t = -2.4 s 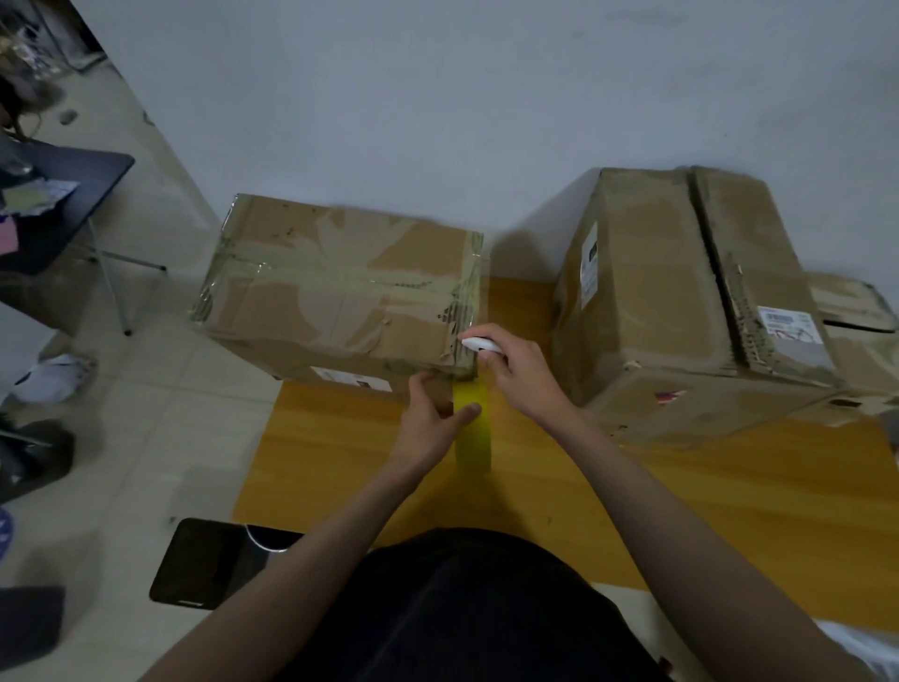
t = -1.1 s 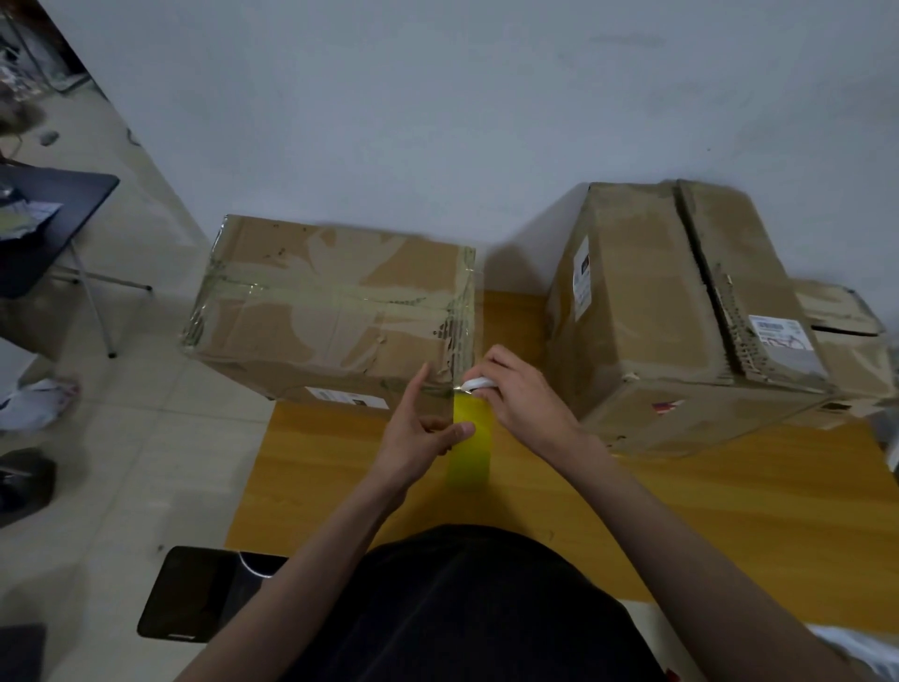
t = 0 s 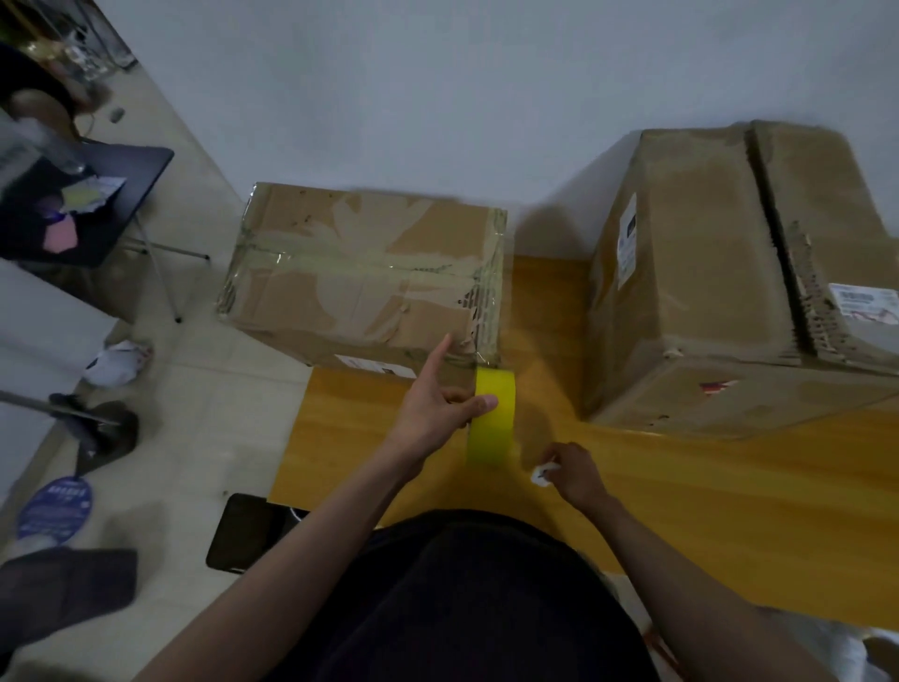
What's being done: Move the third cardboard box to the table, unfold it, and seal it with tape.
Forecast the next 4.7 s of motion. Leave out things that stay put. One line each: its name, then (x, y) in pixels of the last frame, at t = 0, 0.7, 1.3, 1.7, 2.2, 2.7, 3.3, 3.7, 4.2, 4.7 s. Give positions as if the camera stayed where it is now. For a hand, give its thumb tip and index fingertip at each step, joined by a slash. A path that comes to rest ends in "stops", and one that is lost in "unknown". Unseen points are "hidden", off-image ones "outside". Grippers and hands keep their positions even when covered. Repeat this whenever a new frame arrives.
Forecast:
taped rectangular cardboard box: (369, 277) (369, 277) (368, 272) (365, 271) (364, 263) (356, 252) stops
yellow tape roll: (492, 416) (490, 416) (474, 429) (464, 438) (473, 424) (499, 416) (516, 401) (517, 398) (515, 409) (511, 415)
left hand: (496, 394)/(448, 332) (496, 396)/(448, 333) (485, 405)/(439, 343) (472, 412)/(430, 359) (478, 401)/(442, 347) (503, 415)/(475, 347) (512, 378)/(512, 360) (513, 384)/(514, 371) (483, 382)/(498, 362) (482, 390)/(488, 380)
right hand: (554, 478)/(546, 474) (478, 353)/(489, 369) (480, 354)/(488, 369) (479, 359)/(496, 365) (492, 329)/(507, 342) (515, 353)/(527, 373) (511, 406)/(536, 360) (512, 400)/(532, 365) (510, 401)/(521, 370) (504, 393)/(510, 387)

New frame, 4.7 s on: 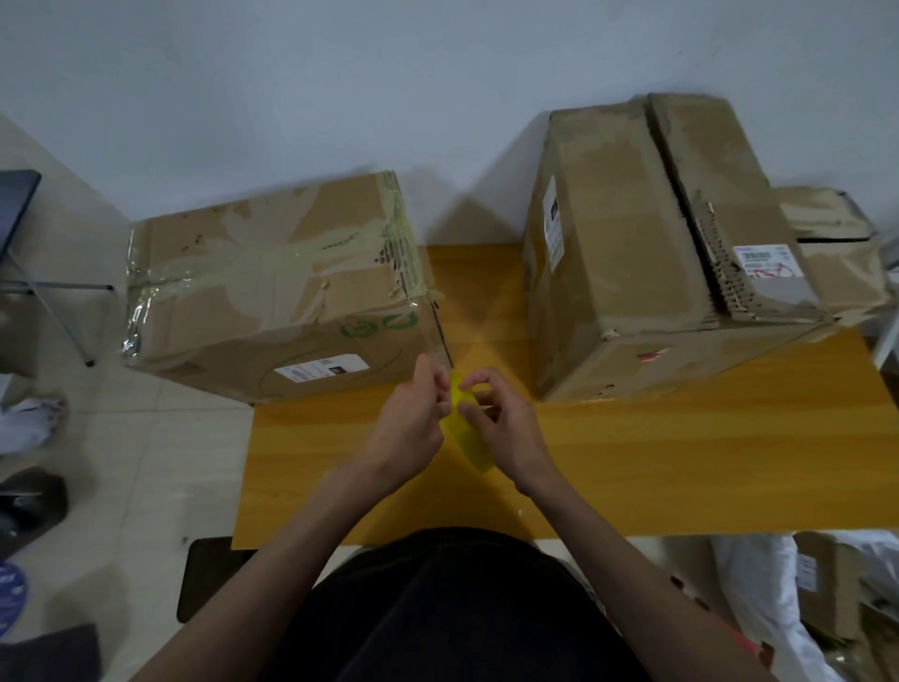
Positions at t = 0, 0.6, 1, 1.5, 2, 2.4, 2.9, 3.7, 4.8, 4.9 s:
yellow tape roll: (469, 420) (459, 415) (455, 425) (462, 437) stops
left hand: (437, 401)/(441, 392) (421, 388)/(428, 378) (411, 375)/(401, 367) (401, 287)/(404, 267) (442, 328)/(428, 314) (448, 328)/(440, 304) (445, 325)/(439, 309) (446, 321)/(446, 297) (454, 286)/(413, 232) (456, 299)/(413, 238)
right hand: (459, 399)/(464, 392) (455, 407)/(463, 408) (444, 439)/(440, 423) (455, 362)/(454, 366) (446, 312)/(449, 298) (460, 303)/(458, 290) (414, 255)/(421, 263) (407, 224)/(410, 176) (405, 203)/(401, 175) (402, 205)/(402, 176)

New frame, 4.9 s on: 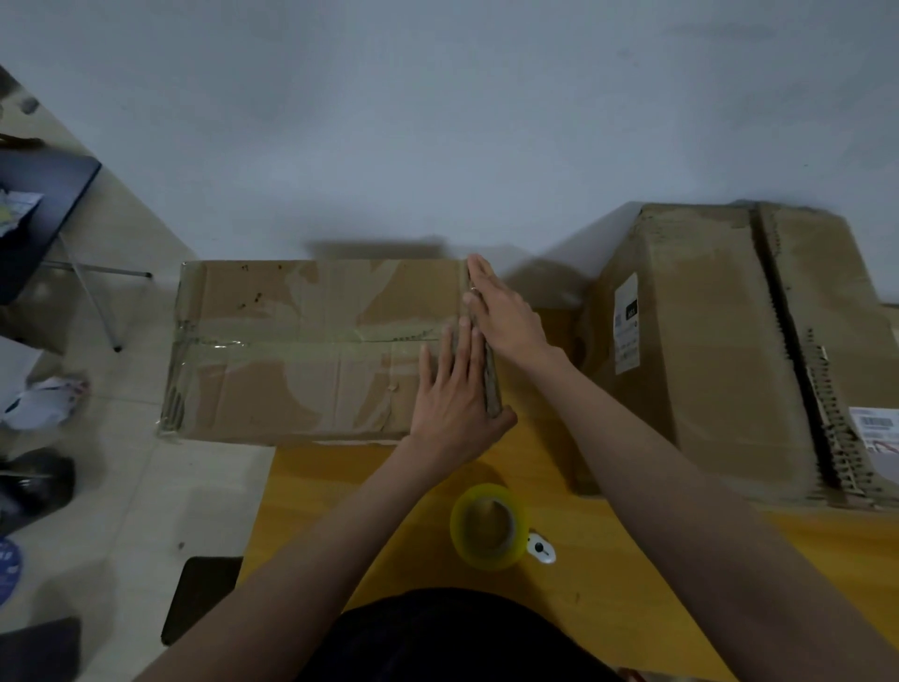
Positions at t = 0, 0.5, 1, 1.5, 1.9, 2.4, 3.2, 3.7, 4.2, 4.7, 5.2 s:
taped rectangular cardboard box: (327, 347) (335, 335) (304, 370) (306, 408) (308, 423) (353, 425) (365, 414) stops
yellow tape roll: (489, 526) (489, 526) (489, 526) (489, 526) (489, 526) (489, 526) (488, 524) (488, 492) (493, 416) (456, 394) (438, 392)
left hand: (514, 403)/(476, 328) (472, 456)/(463, 377) (397, 517)/(400, 440) (318, 492)/(263, 411) (299, 536)/(253, 433) (288, 531)/(303, 413) (430, 479)/(448, 421) (411, 468)/(426, 416) (454, 457)/(483, 387) (421, 418)/(431, 396) (372, 293)/(377, 298)
right hand: (468, 288)/(470, 254) (475, 337)/(483, 297) (454, 387)/(460, 380) (413, 461)/(425, 398) (340, 458)/(359, 364) (348, 536)/(408, 413) (468, 574)/(483, 539) (472, 535)/(492, 499) (474, 479)/(479, 456) (443, 432)/(448, 430) (421, 444)/(443, 371)

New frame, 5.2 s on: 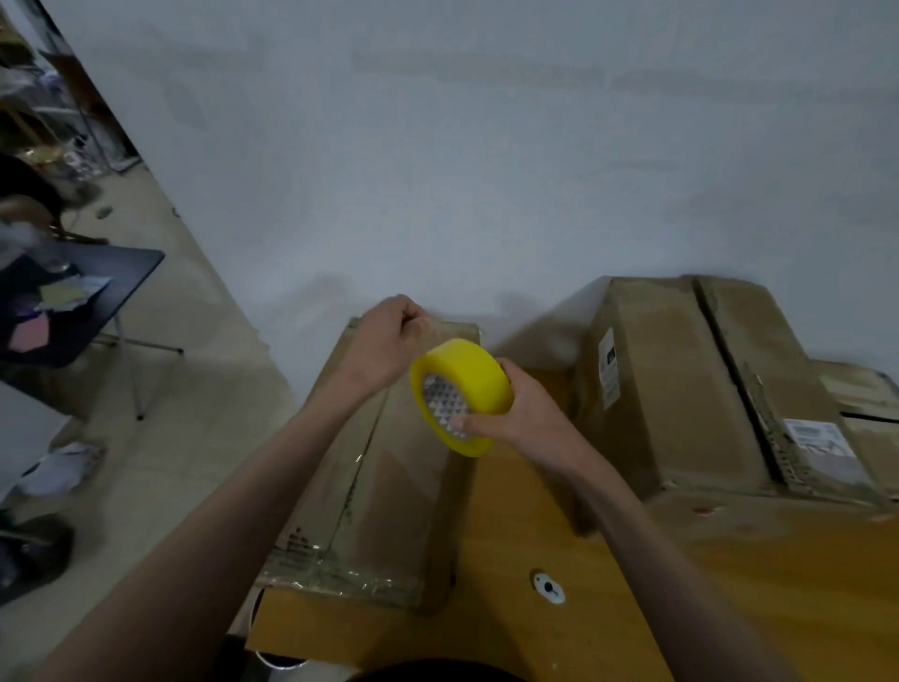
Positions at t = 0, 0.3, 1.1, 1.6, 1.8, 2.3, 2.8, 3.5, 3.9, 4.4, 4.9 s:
yellow tape roll: (461, 397) (447, 322) (407, 287) (421, 279) (426, 286) (430, 290) (436, 291) (458, 289) (465, 289) (505, 292) (512, 301)
left hand: (417, 319)/(419, 324) (374, 286)/(380, 295) (349, 300)/(347, 306) (362, 303)/(359, 308) (367, 305)/(364, 307) (370, 309)/(363, 311) (385, 322)/(376, 298) (403, 337)/(383, 305) (421, 332)/(405, 302) (419, 341)/(404, 305) (433, 347)/(423, 310)
right hand: (453, 419)/(467, 372) (455, 341)/(466, 299) (404, 301)/(415, 271) (433, 302)/(445, 281) (434, 310)/(445, 283) (439, 316)/(446, 284) (446, 316)/(463, 288) (472, 305)/(475, 275) (479, 308)/(492, 277) (523, 298)/(537, 283) (539, 319)/(539, 283)

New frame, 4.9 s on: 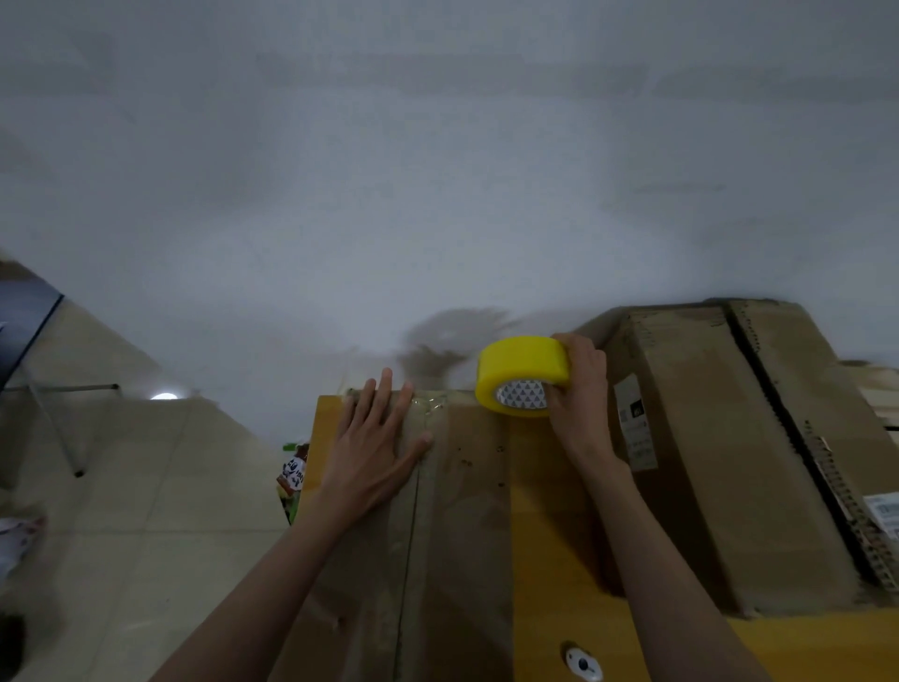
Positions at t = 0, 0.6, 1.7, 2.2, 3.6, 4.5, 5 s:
yellow tape roll: (523, 375) (567, 387) (550, 416) (552, 418) (552, 418) (562, 409) (561, 407)
small white oval cutter: (583, 664) (583, 664) (583, 664) (583, 664) (570, 486) (529, 417) (524, 413)
left hand: (426, 434)/(406, 380) (426, 437)/(405, 382) (512, 454)/(501, 395) (512, 454)/(497, 399) (512, 425)/(502, 396) (553, 387)/(557, 386) (552, 385)/(559, 387)
right hand: (554, 385)/(551, 342) (599, 404)/(585, 357) (568, 432)/(584, 392) (580, 556)/(576, 537) (574, 486)/(571, 479) (526, 413)/(531, 412) (522, 413)/(525, 411)

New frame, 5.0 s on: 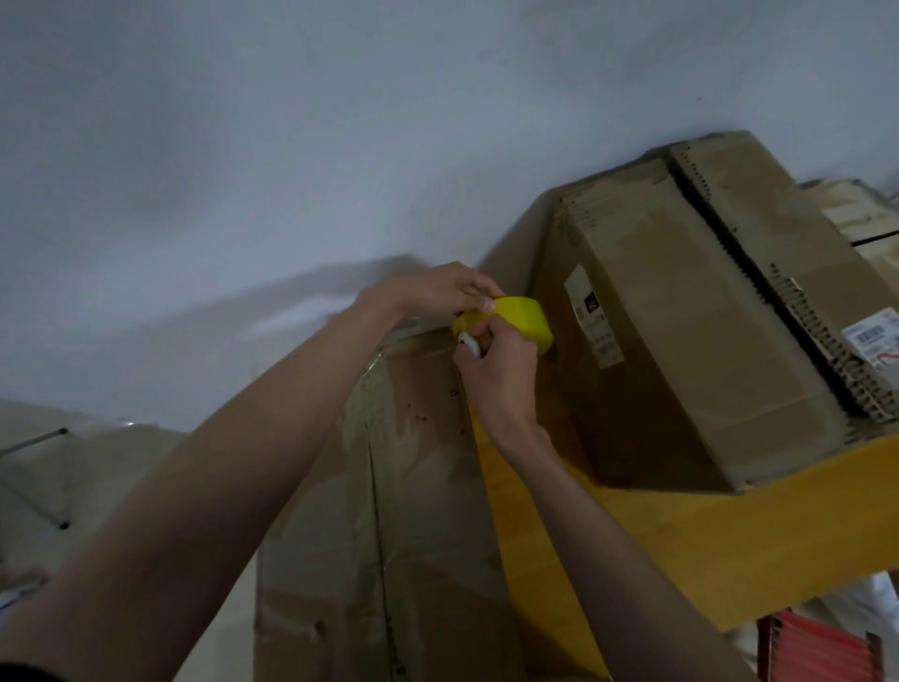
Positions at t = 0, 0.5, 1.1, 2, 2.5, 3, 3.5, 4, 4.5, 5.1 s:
yellow tape roll: (508, 325) (499, 332) (499, 331) (484, 326) (498, 294) (493, 353) (514, 431) (545, 492) (569, 514) (592, 537)
small white oval cutter: (469, 345) (522, 469) (540, 492) stops
left hand: (491, 305)/(501, 303) (491, 300)/(499, 300) (491, 301)/(499, 299) (459, 371)/(451, 323) (464, 364)/(445, 333) (491, 355)/(460, 332) (479, 405)/(484, 419) (495, 448)/(509, 451) (511, 468)/(522, 489) (572, 464)/(565, 473)
right hand: (466, 346)/(468, 342) (522, 479)/(524, 462) (516, 394)/(536, 342) (518, 315)/(485, 280) (525, 307)/(519, 260) (491, 391)/(521, 347) (482, 485)/(535, 438) (535, 523)/(567, 470) (557, 511)/(583, 460) (596, 531)/(612, 509)

